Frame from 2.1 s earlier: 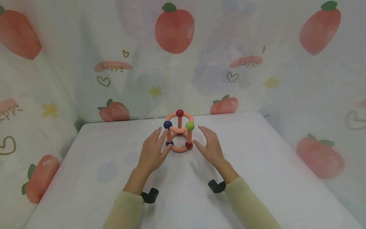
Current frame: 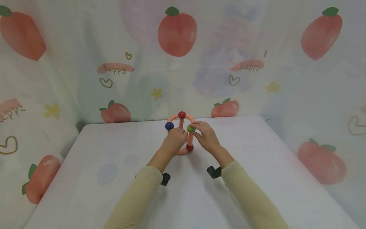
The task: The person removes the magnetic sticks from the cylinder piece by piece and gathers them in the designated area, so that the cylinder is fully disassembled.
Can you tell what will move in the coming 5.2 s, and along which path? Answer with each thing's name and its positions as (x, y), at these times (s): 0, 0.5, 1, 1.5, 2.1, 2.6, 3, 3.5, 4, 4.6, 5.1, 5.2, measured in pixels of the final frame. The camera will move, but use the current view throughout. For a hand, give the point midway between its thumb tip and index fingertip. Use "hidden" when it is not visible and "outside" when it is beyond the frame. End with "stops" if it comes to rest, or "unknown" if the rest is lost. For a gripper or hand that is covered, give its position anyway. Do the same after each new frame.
left hand: (190, 139) (187, 140) (187, 140) (187, 141) (188, 140) (173, 131) (169, 129) (172, 124) (175, 123) stops

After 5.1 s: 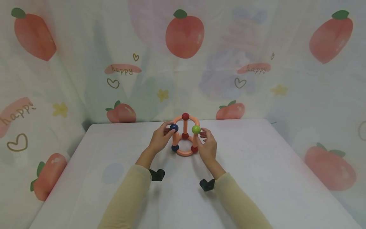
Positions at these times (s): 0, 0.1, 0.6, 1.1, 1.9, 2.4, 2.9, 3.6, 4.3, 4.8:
curved orange magnetic stick: (177, 138) (177, 138) (177, 138) (177, 138) (179, 139) (182, 143) (183, 146) stops
curved orange magnetic stick: (177, 119) (177, 119) (177, 119) (177, 119) (174, 121) (172, 126) (170, 128) stops
blue magnetic ball: (174, 128) (174, 128) (173, 128) (174, 128) (175, 129) (176, 135) stops
straight orange magnetic stick: (174, 139) (174, 139) (174, 139) (174, 139) (175, 140) (177, 145) (177, 147) stops
left hand: (181, 126) (181, 126) (181, 126) (173, 131) (182, 147) (184, 152) (184, 154) (179, 151) (187, 137) (187, 138)
right hand: (205, 132) (205, 132) (205, 132) (204, 143) (202, 146) (202, 145) (201, 144) (203, 143) (191, 141) (187, 140)

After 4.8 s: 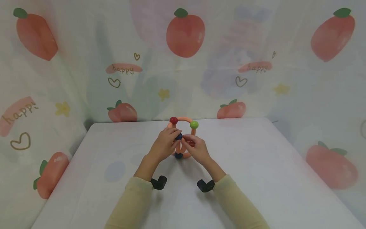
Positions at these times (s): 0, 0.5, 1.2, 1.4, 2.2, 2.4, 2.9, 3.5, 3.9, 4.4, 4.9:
curved orange magnetic stick: (184, 146) (185, 146) (188, 146) (188, 146) (206, 149) (213, 152) (215, 152) (218, 152) stops
left hand: (188, 136) (188, 136) (188, 136) (189, 136) (189, 136) (189, 136) (189, 137) (190, 136) (189, 136) (184, 136) (178, 134)
right hand: (188, 139) (189, 139) (191, 139) (192, 140) (210, 142) (217, 143) (219, 145) (221, 146) (205, 147) (190, 153) (190, 156)

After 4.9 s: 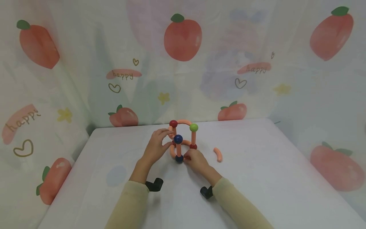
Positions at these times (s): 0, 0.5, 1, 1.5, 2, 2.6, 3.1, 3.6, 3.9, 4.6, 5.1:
curved orange magnetic stick: (170, 132) (170, 132) (170, 132) (171, 134) (173, 137) (174, 140) (175, 140) (175, 140) (174, 140) (170, 139) (169, 139)
blue magnetic ball: (178, 139) (178, 139) (178, 139) (182, 140) (184, 140) stops
straight orange magnetic stick: (178, 150) (178, 150) (179, 150) (182, 151) (185, 151) stops
left hand: (178, 137) (173, 147) (179, 147) (179, 150) (179, 153) (178, 154) (180, 137) (188, 143) (186, 142) (185, 146) (185, 148)
right hand: (190, 159) (191, 158) (190, 158) (193, 158) (196, 157) (198, 155) (199, 135) (192, 140) stops

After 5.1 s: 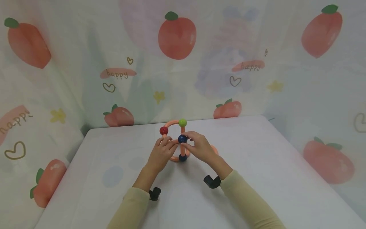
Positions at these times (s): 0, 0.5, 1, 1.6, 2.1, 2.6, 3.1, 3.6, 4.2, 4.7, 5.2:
blue magnetic ball: (182, 139) (182, 139) (182, 139) (183, 140) (183, 139) (182, 139) (200, 103) (199, 143) stops
left hand: (181, 147) (179, 148) (180, 149) (191, 145) (190, 144) (189, 143) (190, 143) (190, 144) (189, 143) (189, 145) (173, 143)
right hand: (188, 140) (188, 140) (188, 140) (188, 140) (189, 139) (188, 139) (207, 106) (204, 141) (202, 139) (204, 142) (205, 140)

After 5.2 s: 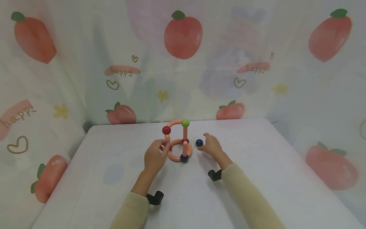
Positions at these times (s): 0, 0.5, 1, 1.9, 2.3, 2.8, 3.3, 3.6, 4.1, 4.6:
straight orange magnetic stick: (185, 149) (185, 149) (185, 148) (185, 148) (186, 147) (188, 141) (199, 139) (217, 145) (223, 149) (223, 153)
left hand: (175, 143) (165, 144) (187, 154) (192, 157) (192, 157) (192, 157) (192, 158) (193, 157) (191, 156) (182, 161)
right hand: (208, 141) (197, 157) (192, 149) (190, 149) (190, 148) (192, 141) (205, 138) (222, 142) (229, 148) (230, 151)

